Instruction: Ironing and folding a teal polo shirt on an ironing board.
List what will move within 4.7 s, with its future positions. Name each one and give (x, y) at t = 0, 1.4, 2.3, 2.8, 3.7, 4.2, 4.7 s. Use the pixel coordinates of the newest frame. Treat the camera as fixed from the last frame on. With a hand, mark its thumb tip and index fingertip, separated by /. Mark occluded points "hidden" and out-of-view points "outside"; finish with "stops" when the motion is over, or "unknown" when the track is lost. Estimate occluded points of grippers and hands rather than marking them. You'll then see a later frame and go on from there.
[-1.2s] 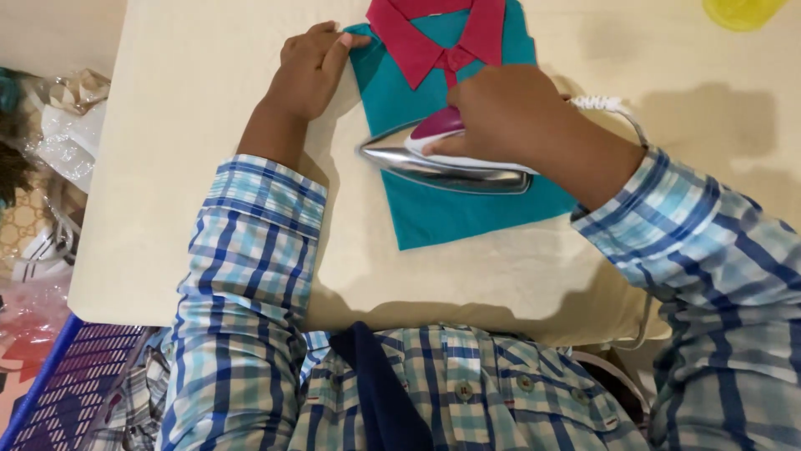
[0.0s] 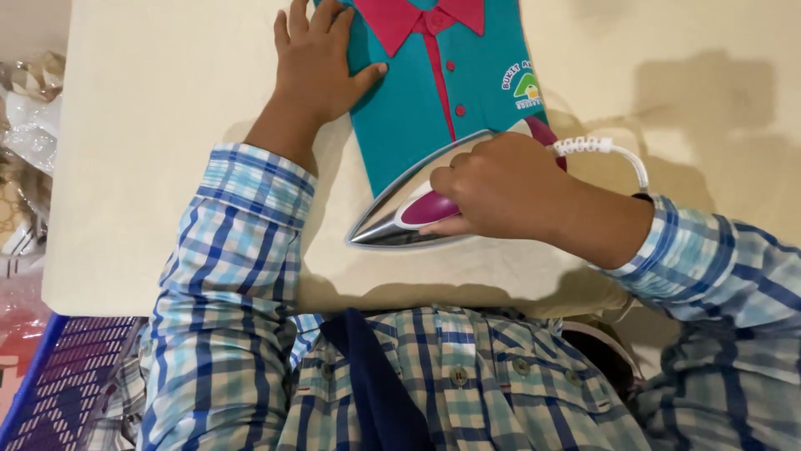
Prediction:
white and magenta clothes iron: (448, 198) (559, 127) (551, 35) (546, 34) (508, 80) (485, 107) (472, 104)
left hand: (385, 64)/(354, 3) (446, 111)/(423, 43) (465, 142)/(469, 80) (464, 148)/(470, 89) (464, 141)/(466, 73) (360, 54)/(351, 8) (343, 47)/(337, 6)
right hand: (430, 234)/(465, 195) (557, 121)/(594, 95) outside outside unknown

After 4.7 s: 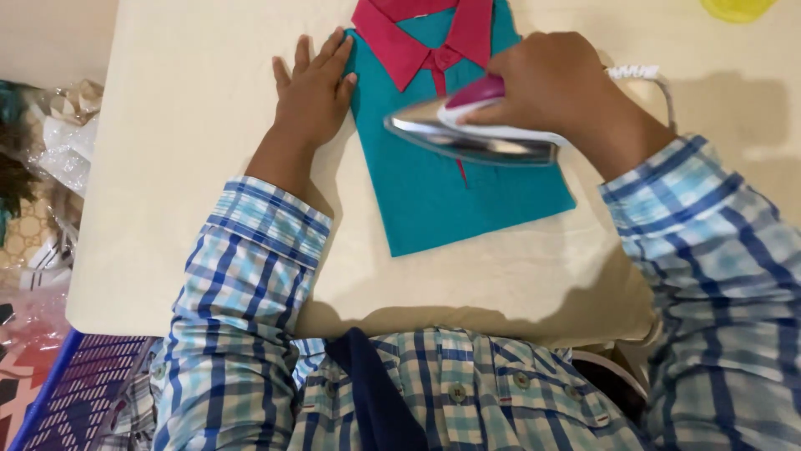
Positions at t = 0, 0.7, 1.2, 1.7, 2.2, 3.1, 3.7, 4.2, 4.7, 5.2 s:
white and magenta clothes iron: (476, 125) (483, 77) (446, 33) (490, 26) (519, 32) (563, 134) (581, 154) (595, 157) (691, 91) outside
left hand: (354, 72)/(349, 35) (341, 63)/(326, 17) (386, 103)/(331, 25) (378, 113)/(400, 69) (394, 106)/(403, 69) (402, 125)/(400, 73) (463, 180)/(451, 107) (475, 199)/(481, 134) stops
right hand: (457, 119)/(503, 92) (466, 68)/(512, 48) (417, 12)/outside outside outside (549, 113)/(592, 103) (572, 136)/(608, 126) (585, 142)/(617, 130) (683, 59)/(724, 67) outside

